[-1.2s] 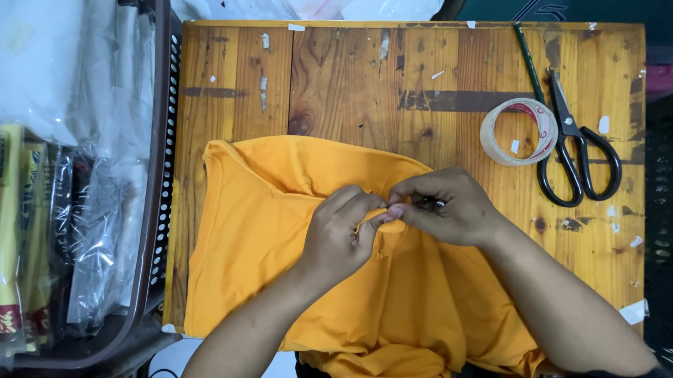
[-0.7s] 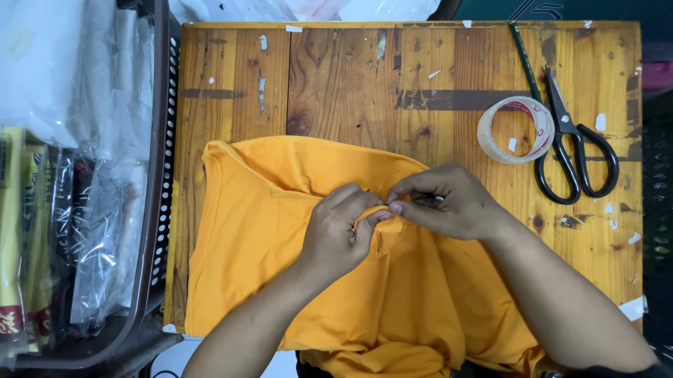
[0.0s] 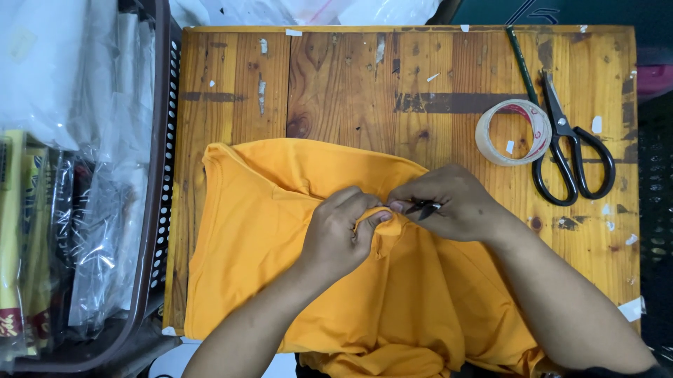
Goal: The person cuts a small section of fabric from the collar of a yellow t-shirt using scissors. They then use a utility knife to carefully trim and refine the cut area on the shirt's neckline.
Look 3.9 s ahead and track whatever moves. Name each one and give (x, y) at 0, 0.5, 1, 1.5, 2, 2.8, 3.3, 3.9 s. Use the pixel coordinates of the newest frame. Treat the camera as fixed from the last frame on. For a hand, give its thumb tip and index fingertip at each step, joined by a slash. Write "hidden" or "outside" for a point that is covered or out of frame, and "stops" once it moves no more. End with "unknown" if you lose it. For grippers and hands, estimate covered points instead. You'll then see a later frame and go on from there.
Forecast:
small black thread snips: (427, 207) (423, 201) (427, 200) (422, 201) (484, 160) (443, 188) (403, 209) (401, 210)
right hand: (394, 202)/(383, 203) (400, 188)/(391, 189) (390, 207)/(387, 201) (392, 188)/(384, 190) (421, 163)/(425, 164) (424, 205)/(405, 182) (410, 188)/(420, 214) (410, 186)/(421, 217)

